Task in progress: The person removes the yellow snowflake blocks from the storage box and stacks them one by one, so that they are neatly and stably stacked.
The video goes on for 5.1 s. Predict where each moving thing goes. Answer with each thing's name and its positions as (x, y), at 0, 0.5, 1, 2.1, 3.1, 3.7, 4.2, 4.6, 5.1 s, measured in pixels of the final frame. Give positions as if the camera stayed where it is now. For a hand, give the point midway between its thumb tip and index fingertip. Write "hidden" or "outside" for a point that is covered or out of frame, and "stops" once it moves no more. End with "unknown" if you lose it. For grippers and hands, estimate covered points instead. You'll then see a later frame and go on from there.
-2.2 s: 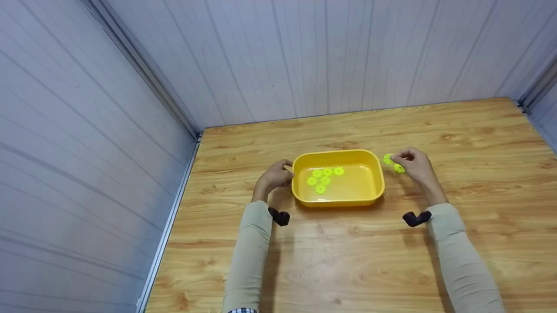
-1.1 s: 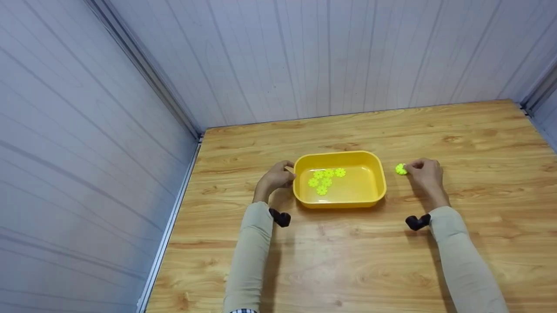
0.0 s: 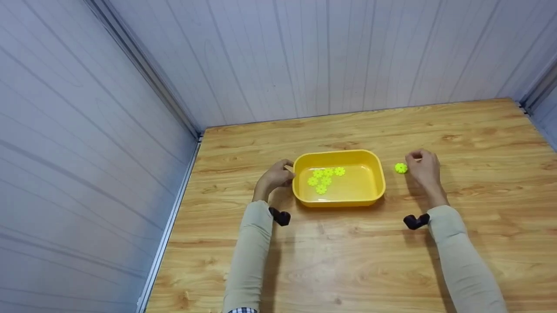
yellow snowflake block: (339, 171) (339, 171) (339, 171) (339, 171) (342, 177) (341, 180) (341, 173) (345, 164) (355, 157)
right hand: (406, 153) (386, 149) (366, 148) (341, 164) (339, 175) (340, 177) (341, 167) (345, 160) (357, 152)

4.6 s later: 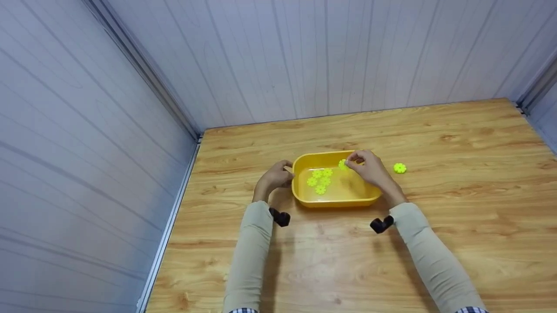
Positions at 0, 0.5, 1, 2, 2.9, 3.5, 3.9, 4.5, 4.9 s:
yellow snowflake block: (344, 164) (354, 157) (371, 153) (399, 162) (399, 166) stops
right hand: (344, 161) (355, 153) (372, 148) (401, 158) (401, 162) (401, 158) (391, 151) (368, 149) (345, 160)

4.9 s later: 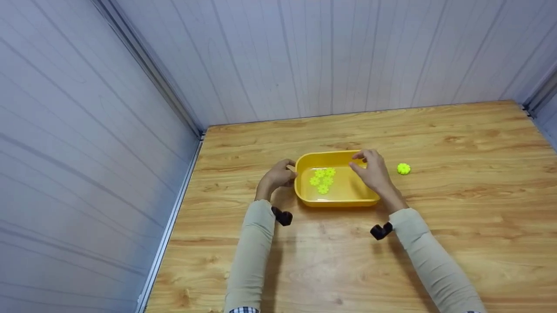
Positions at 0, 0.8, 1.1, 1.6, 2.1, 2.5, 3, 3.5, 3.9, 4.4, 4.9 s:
yellow snowflake block: (323, 189) (323, 189) (323, 189) (323, 189) (324, 191) (324, 189) (328, 180) (337, 173) (349, 164) (368, 158) (392, 158)
right hand: (349, 160) (325, 180) (322, 186) (321, 189) (324, 189) (323, 184) (329, 176) (340, 167) (352, 160) (372, 154) (396, 155)

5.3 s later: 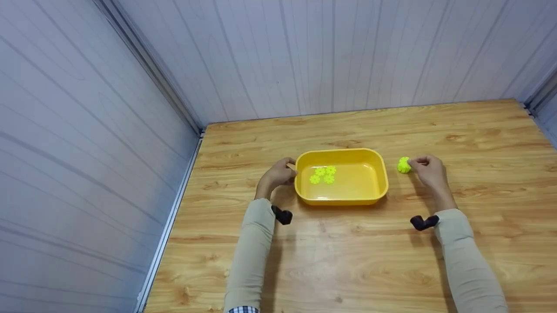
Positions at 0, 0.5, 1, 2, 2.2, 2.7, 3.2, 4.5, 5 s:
right hand: (408, 159) (410, 161) (409, 163) (394, 150) (384, 149) (360, 152) (339, 162) (329, 180) (331, 178)

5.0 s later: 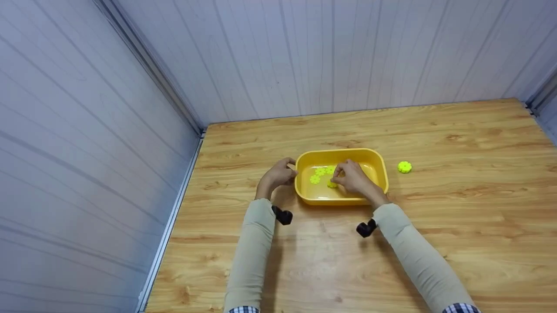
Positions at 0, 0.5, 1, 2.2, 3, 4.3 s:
yellow snowflake block: (332, 184) (334, 178) (340, 170) (373, 157) (400, 159) (404, 165)
right hand: (331, 178) (334, 172) (343, 164) (377, 152) (402, 155) (408, 160)

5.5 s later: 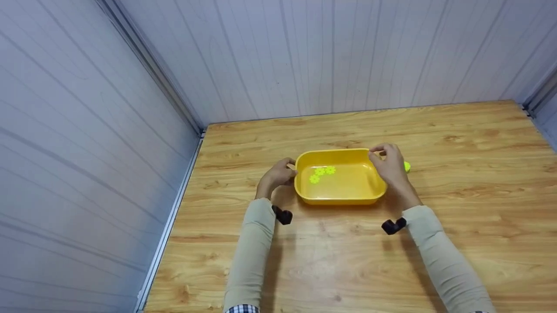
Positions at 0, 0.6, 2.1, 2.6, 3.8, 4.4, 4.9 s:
yellow snowflake block: (331, 170) (331, 170) (333, 178) (335, 183) (350, 164) (375, 157) (397, 159)
right hand: (368, 150) (343, 159) (330, 176) (333, 177) (352, 159) (378, 152) (399, 154)

